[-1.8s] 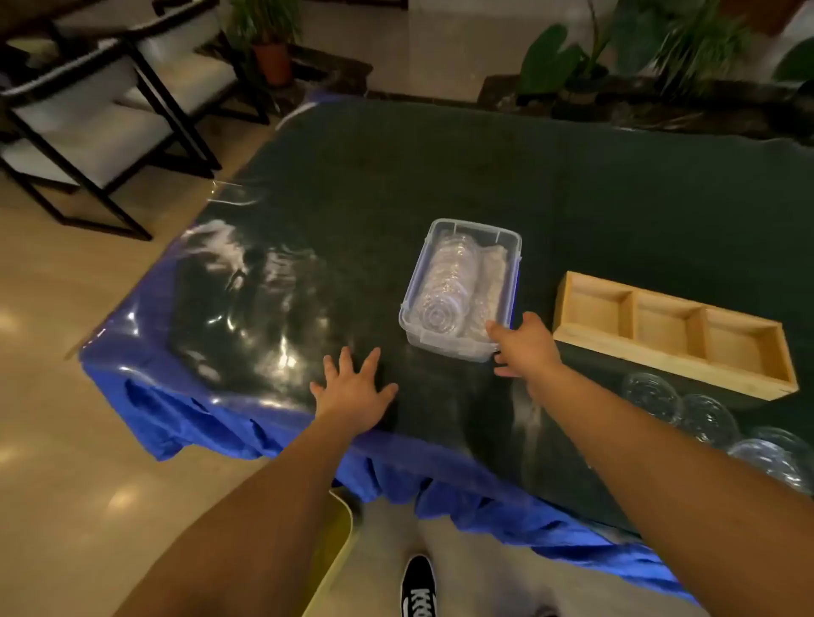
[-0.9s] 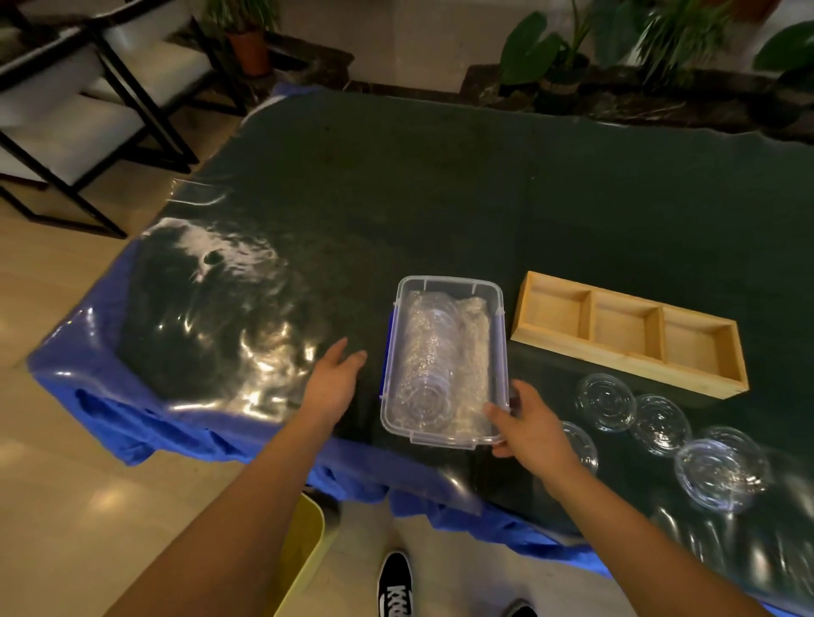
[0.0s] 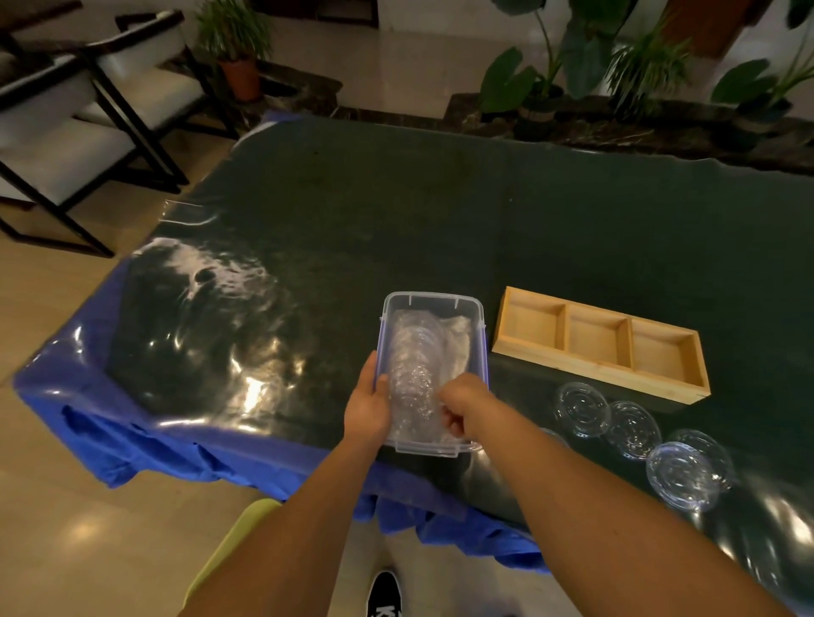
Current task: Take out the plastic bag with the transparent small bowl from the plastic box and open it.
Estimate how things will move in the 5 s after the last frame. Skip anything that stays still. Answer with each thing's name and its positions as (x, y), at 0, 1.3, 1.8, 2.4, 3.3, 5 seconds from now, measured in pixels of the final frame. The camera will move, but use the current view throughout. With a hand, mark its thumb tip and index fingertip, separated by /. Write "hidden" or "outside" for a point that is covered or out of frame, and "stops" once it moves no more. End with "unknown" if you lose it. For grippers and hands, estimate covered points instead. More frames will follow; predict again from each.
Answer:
clear plastic box with blue latches: (432, 371) (458, 431) stops
transparent plastic bag: (426, 369) (449, 357) (500, 398) (527, 436) (570, 432) (556, 357)
left hand: (379, 374)/(372, 351) (420, 357)/(438, 337) (425, 362)/(419, 368) (430, 375)/(430, 396) (523, 375)/(476, 337) (515, 412)/(529, 417)
right hand: (449, 413)/(442, 406) (470, 343)/(472, 327) (520, 282)/(513, 299) (579, 283)/(559, 282) (555, 366)/(542, 373) (767, 207)/outside

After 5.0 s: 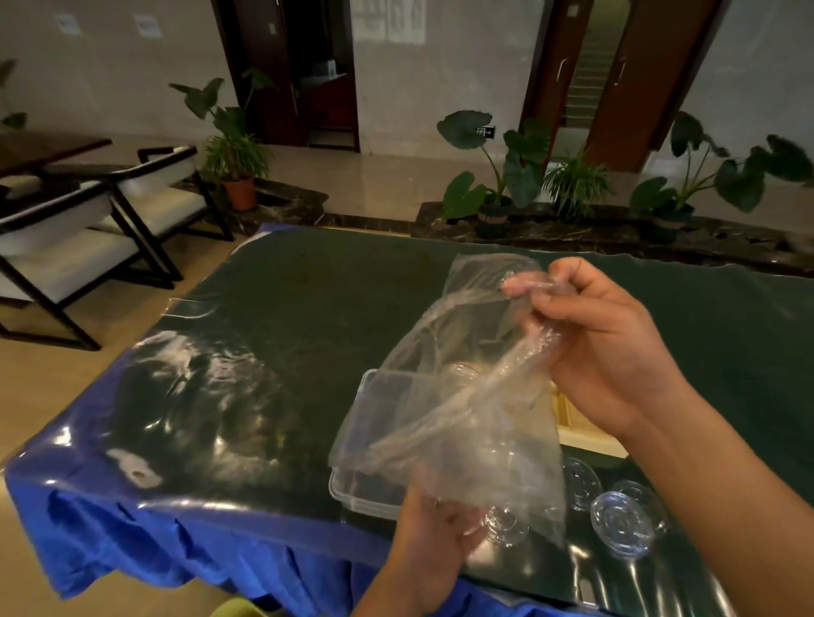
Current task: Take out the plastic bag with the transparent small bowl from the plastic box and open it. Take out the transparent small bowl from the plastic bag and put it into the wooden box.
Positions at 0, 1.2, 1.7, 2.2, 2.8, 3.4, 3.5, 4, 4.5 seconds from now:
transparent plastic bag: (464, 401) (509, 448) (547, 472) (557, 472) (556, 492) (553, 506) (550, 500) (531, 507) (530, 520)
left hand: (450, 451)/(471, 463) (414, 470)/(415, 450) (423, 485)/(414, 426) (413, 446)/(426, 435) (431, 465)/(430, 437) (433, 475)/(434, 448) (428, 472)/(432, 449) (416, 474)/(425, 466) (419, 485)/(418, 463)
right hand: (531, 305)/(557, 287) (532, 534)/(471, 506) (495, 447)/(465, 412) (464, 451)/(463, 420) (477, 461)/(459, 435) (455, 469)/(445, 440) (455, 463)/(443, 420) (432, 482)/(418, 440) (444, 473)/(432, 441)

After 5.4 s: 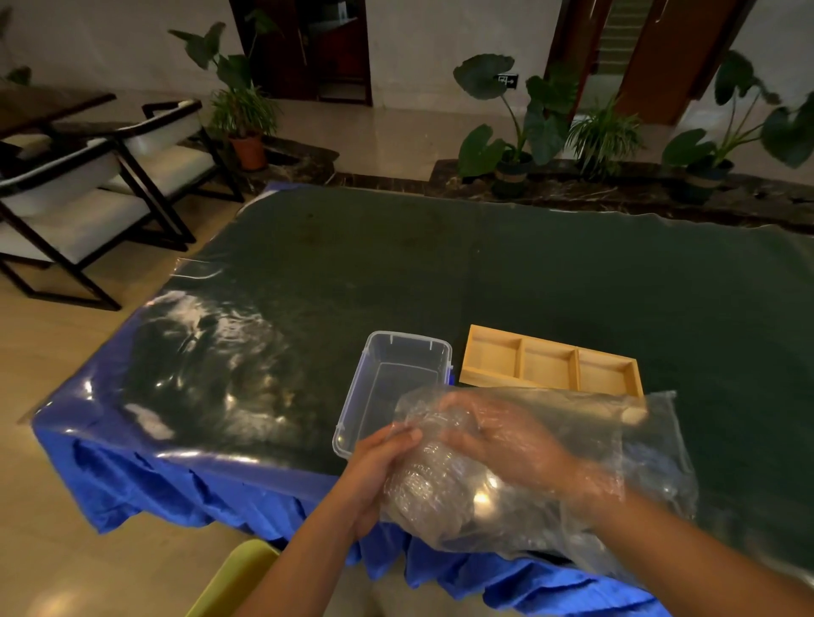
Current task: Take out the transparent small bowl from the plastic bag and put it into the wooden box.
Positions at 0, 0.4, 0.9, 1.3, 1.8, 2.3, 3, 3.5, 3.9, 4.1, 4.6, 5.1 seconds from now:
transparent plastic bag: (534, 473) (525, 472) (474, 420) (431, 382) (408, 350) (408, 329) (409, 301) (410, 306) (410, 307) (410, 310) (410, 316) (411, 317)
stack of small transparent bowls: hidden (439, 416) (465, 397) (516, 351) (571, 328) (527, 344) (492, 343) (492, 343) stops
left hand: (428, 436)/(431, 429) (421, 439)/(422, 421) (386, 422)/(395, 411) (370, 403)/(385, 403) (355, 388)/(377, 388) (360, 364)/(382, 368) (365, 346)/(384, 347) (361, 353)/(382, 350) (364, 354)/(382, 353) (362, 353)/(380, 353) (356, 355)/(375, 354) (356, 350)/(372, 354)
right hand: (438, 428)/(433, 404) (444, 433)/(438, 389) (472, 399)/(477, 355) (541, 341)/(539, 306) (595, 323)/(593, 310) (542, 335)/(546, 332) (501, 336)/(508, 327) (501, 334)/(509, 326) (499, 350)/(507, 336) (505, 348)/(513, 336) (510, 342)/(515, 328) (524, 317)/(521, 308)

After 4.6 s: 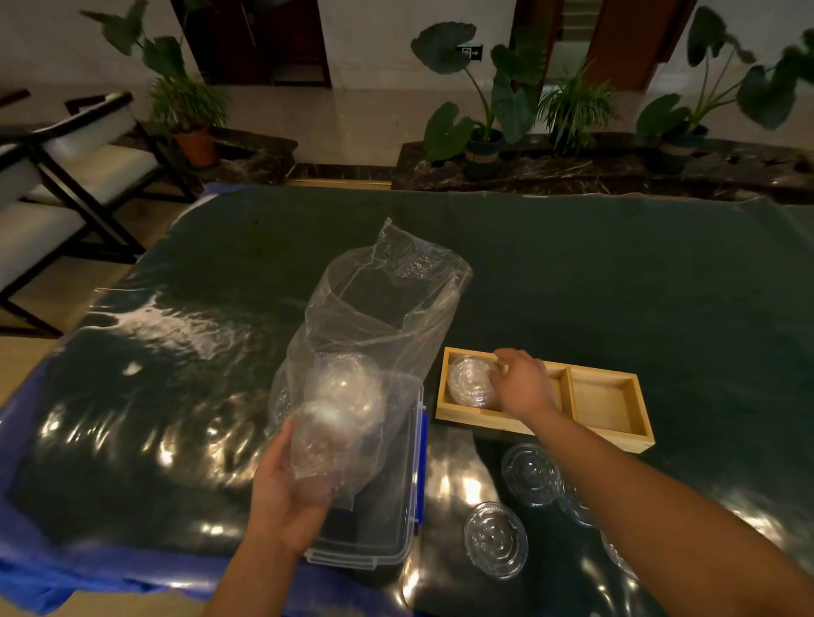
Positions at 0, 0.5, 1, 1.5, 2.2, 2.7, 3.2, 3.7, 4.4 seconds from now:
transparent plastic bag: (364, 359) (365, 363) (420, 397) (430, 423) (482, 471) (494, 488) (491, 485) (474, 471) (387, 425)
stack of small transparent bowls: hidden hidden hidden hidden hidden (345, 496) (344, 510) (372, 508) (558, 414)
left hand: (296, 422)/(324, 412) (293, 420)/(320, 412) (315, 427)/(327, 396) (315, 457)/(318, 418) (333, 458)/(346, 428) (348, 474)/(355, 432) (345, 468)/(352, 433) (335, 454)/(354, 434) (305, 447)/(338, 440)
right hand: (491, 369)/(496, 350) (505, 349)/(501, 337) (431, 391)/(425, 362) (375, 457)/(395, 446) (353, 506)/(350, 446) (373, 466)/(373, 438) (371, 491)/(366, 414) (382, 462)/(392, 415) (551, 389)/(548, 363)

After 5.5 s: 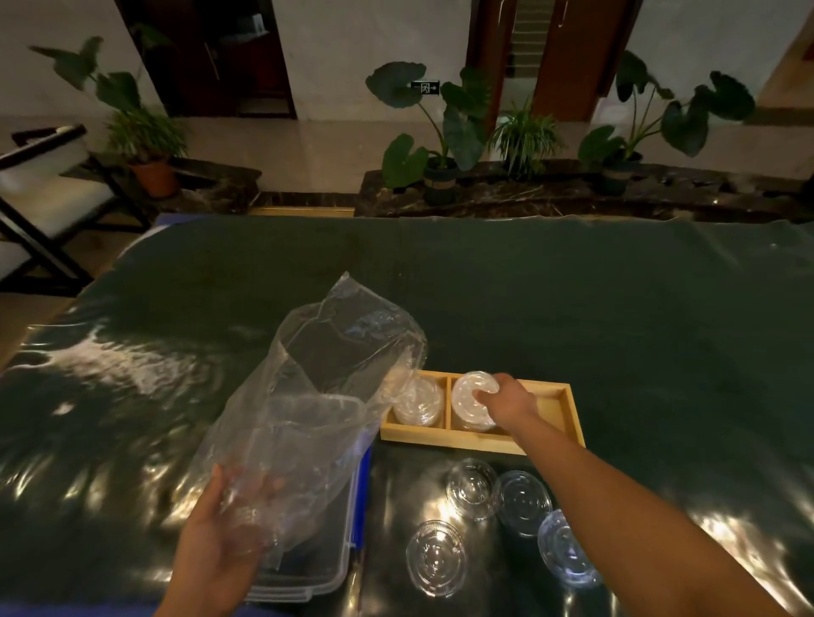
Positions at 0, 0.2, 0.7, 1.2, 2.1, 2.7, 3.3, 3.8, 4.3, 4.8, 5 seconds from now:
transparent plastic bag: (309, 407) (312, 406) (301, 400) (301, 399) (280, 401) (288, 399) (291, 405) (313, 408) (385, 418) (400, 475) (415, 495)
left hand: (228, 462)/(265, 452) (226, 461)/(265, 446) (218, 459)/(254, 446) (213, 459)/(248, 447) (190, 467)/(212, 458) (199, 467)/(226, 458) (201, 472)/(231, 462) (214, 460)/(260, 448) (239, 438)/(277, 428) (235, 463)/(271, 467) (250, 464)/(285, 471)
right hand: (475, 389)/(491, 378) (473, 389)/(499, 370) (483, 389)/(496, 376) (463, 423)/(483, 383) (431, 415)/(434, 388) (490, 427)/(488, 419) (474, 422)/(475, 400) (472, 373)/(473, 367) (343, 476)/(327, 454) (311, 548)/(314, 525) (303, 549)/(317, 521)

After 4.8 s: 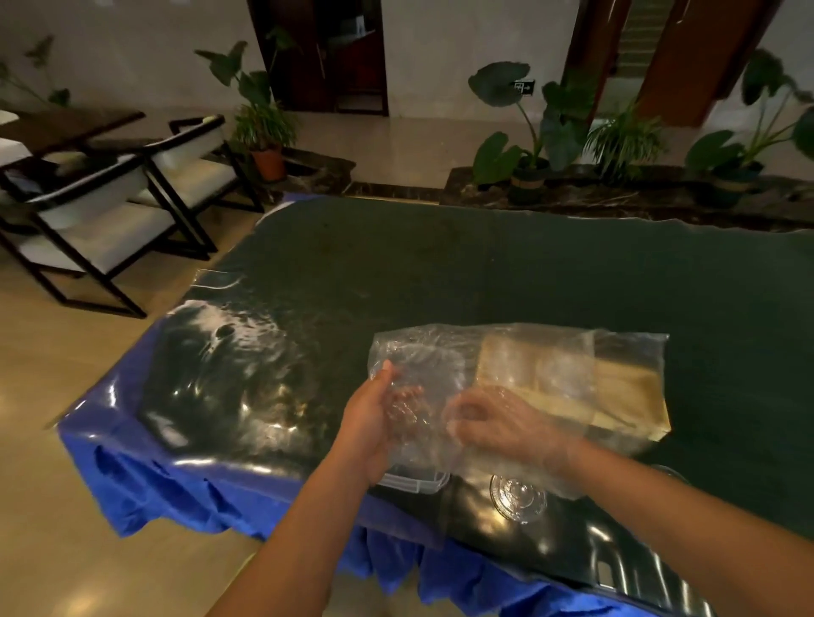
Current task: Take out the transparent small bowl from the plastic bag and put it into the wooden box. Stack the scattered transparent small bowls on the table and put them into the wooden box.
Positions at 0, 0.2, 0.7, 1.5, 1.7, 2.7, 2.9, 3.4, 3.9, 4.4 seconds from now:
transparent plastic bag: (515, 394) (529, 409) (415, 400) (377, 359) (396, 352) (434, 355) (428, 352) (423, 349) (307, 358) (290, 374)
short stack of small transparent bowls: hidden (444, 440) (485, 387) (587, 371) (649, 385) (621, 393) stops
left hand: (391, 364)/(412, 374) (403, 365)/(426, 377) (335, 394)/(344, 401) (314, 386)/(317, 390) (333, 381)/(337, 386) (385, 375)/(397, 379) (380, 371)/(389, 374) (371, 374)/(377, 376) (268, 396)/(279, 397) (256, 386)/(238, 417)
right hand: (451, 426)/(447, 417) (443, 428)/(446, 418) (493, 385)/(499, 392) (593, 374)/(594, 369) (654, 390)/(661, 385) (631, 385)/(644, 380) (636, 391)/(641, 380) (633, 405)/(630, 395) (615, 460)/(613, 451) (600, 466)/(595, 458)

